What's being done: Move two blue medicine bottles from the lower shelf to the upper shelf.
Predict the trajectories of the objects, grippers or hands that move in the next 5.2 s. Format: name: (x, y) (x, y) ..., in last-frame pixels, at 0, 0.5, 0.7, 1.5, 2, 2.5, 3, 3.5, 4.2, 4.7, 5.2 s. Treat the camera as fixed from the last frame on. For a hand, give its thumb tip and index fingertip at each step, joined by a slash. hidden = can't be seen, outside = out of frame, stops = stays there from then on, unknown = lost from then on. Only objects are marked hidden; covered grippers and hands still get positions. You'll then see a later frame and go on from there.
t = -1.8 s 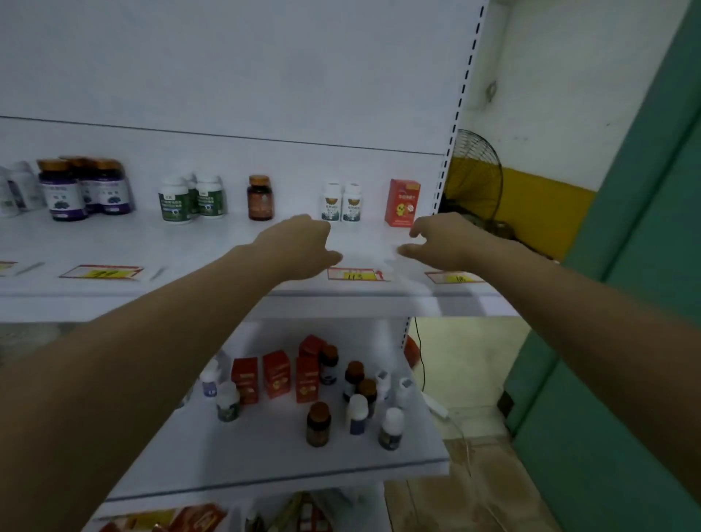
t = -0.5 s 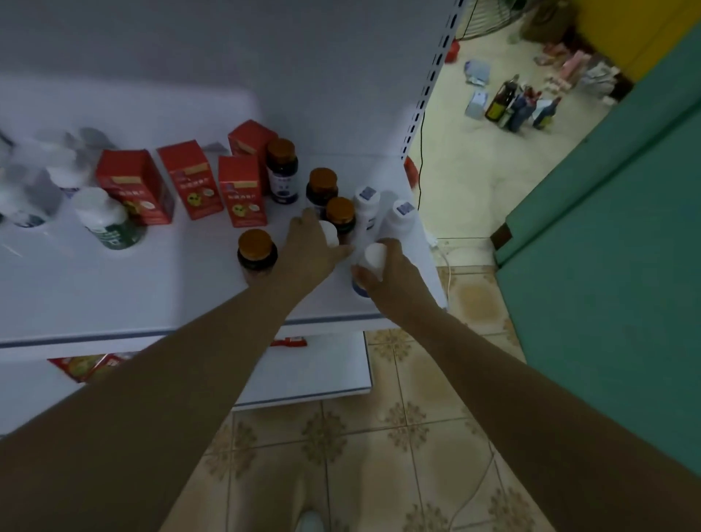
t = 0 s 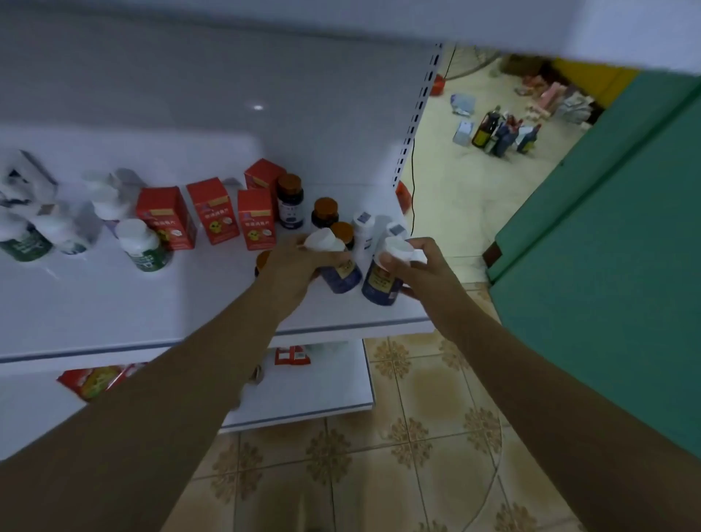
white bottle with blue and yellow label: (334, 263) (292, 193) hidden hidden hidden hidden hidden hidden outside outside outside
white bottle with blue and yellow label: (387, 273) (491, 181) hidden hidden hidden hidden hidden hidden outside outside outside
left hand: (356, 252)/(335, 244) (311, 76)/(372, 125) unknown
right hand: (384, 257)/(395, 254) (508, 11)/(412, 101) unknown

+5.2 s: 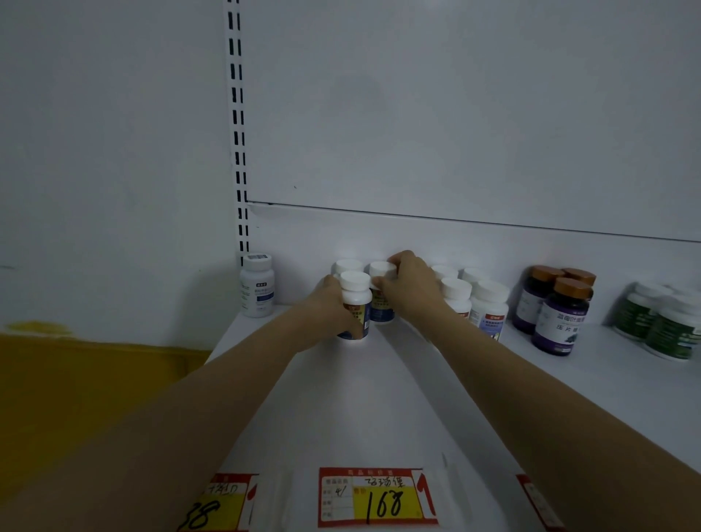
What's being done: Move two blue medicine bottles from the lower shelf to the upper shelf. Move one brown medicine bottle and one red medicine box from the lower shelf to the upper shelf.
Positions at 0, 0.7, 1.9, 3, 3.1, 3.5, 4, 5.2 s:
left hand: (367, 339)/(350, 292) (363, 331)/(328, 310) unknown
right hand: (377, 275)/(393, 258) (414, 295)/(416, 282) unknown

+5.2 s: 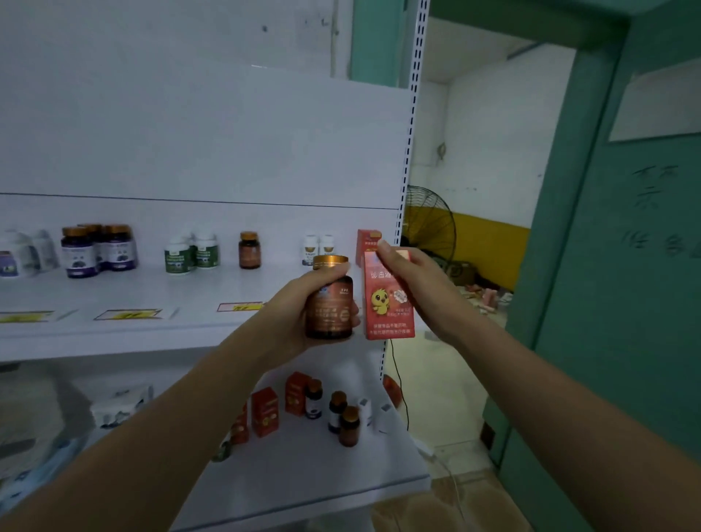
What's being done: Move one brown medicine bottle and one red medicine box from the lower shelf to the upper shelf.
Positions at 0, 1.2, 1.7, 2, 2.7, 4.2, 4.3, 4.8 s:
brown bottle with gold cap: (330, 297) (351, 233) (338, 235) (336, 241) (283, 259) (268, 250) stops
red medicine box with yellow cartoon: (388, 294) (389, 252) stops
left hand: (353, 270)/(354, 285) (370, 223)/(364, 222) (357, 226)/(352, 225) (357, 230)/(347, 229) (306, 248)/(295, 243) (270, 250)/(262, 234) (271, 260)/(264, 251) (265, 271)/(252, 265)
right hand: (375, 245)/(376, 254) (385, 241)/(392, 231) (384, 243)/(391, 226) (383, 244)/(389, 228) (334, 257)/(329, 250) (302, 271)/(302, 264) (304, 270)/(303, 263) (310, 270)/(311, 260)

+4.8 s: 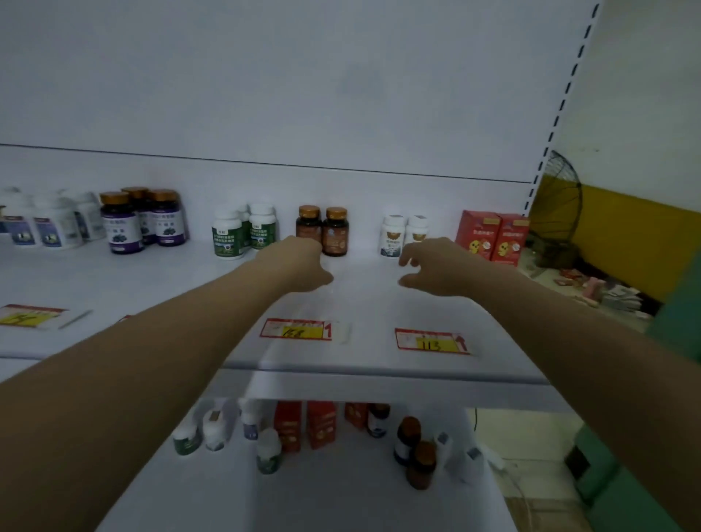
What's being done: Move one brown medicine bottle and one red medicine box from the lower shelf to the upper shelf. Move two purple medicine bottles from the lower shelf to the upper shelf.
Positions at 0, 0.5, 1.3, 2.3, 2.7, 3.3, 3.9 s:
purple bottle with orange cap: (378, 419) (378, 419) (378, 419) (385, 416) (364, 486) outside hidden
purple bottle with orange cap: (407, 440) (407, 440) (407, 440) (418, 413) (416, 487) outside outside
left hand: (332, 272)/(315, 258) (383, 426)/(367, 369) (384, 463)/(377, 427) (394, 413)/(386, 396) (373, 438)/(367, 441) outside unknown
right hand: (396, 277)/(398, 258) (436, 421)/(442, 395) (460, 476)/(460, 448) (412, 407)/(416, 398) (401, 443)/(404, 442) outside outside

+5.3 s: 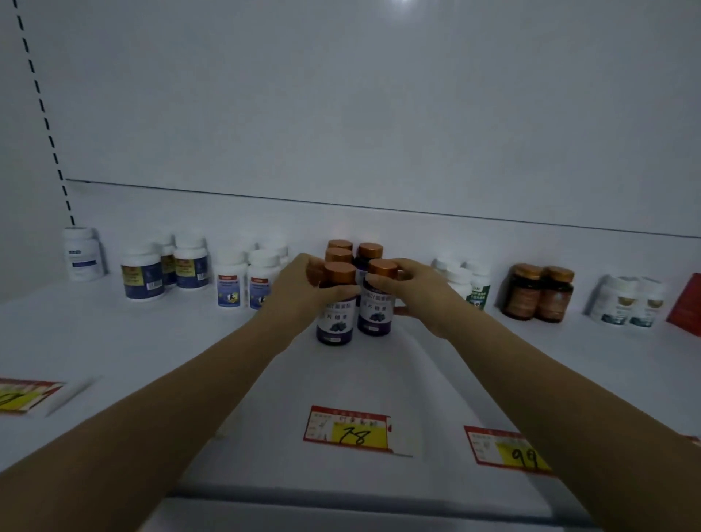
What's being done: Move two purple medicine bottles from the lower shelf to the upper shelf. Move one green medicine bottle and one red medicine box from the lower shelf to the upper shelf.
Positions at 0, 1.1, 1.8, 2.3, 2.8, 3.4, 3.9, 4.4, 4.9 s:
purple bottle with orange cap: (337, 304) (340, 299) (341, 298) (342, 298) (328, 284) stops
purple bottle with orange cap: (378, 297) (375, 289) (373, 287) (373, 287) (364, 276) stops
left hand: (363, 289)/(334, 267) (346, 330)/(335, 295) (343, 329)/(334, 296) (342, 331)/(329, 308) (321, 341)/(310, 316) outside outside outside outside/(466, 528)
right hand: (367, 278)/(374, 266) (369, 310)/(382, 285) (370, 305)/(376, 290) (370, 315)/(387, 302) (429, 348)/(443, 332) outside outside outside (477, 524)/(467, 483)

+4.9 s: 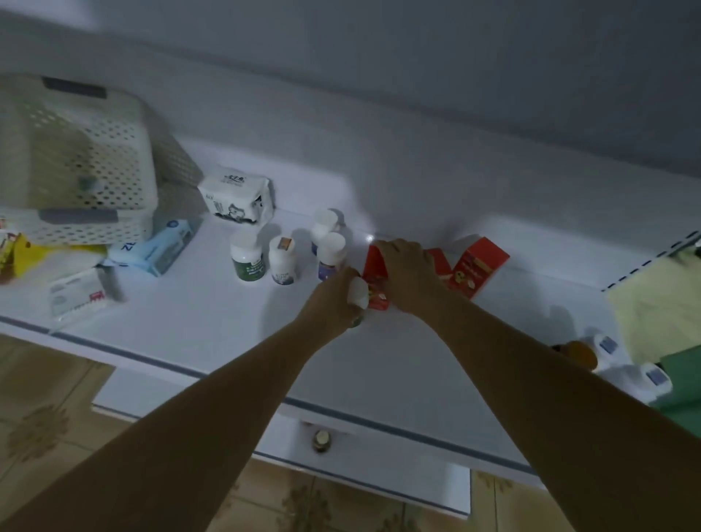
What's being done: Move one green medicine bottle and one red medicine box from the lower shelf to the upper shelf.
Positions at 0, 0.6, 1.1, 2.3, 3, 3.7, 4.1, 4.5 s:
white bottle with green label: (357, 298) (205, 445) hidden hidden hidden hidden hidden hidden
red medicine box with yellow cartoon: (377, 275) (356, 411) hidden hidden outside outside outside outside
left hand: (357, 307)/(358, 277) (250, 401)/(260, 375) unknown
right hand: (370, 275)/(377, 240) (335, 380)/(367, 321) unknown

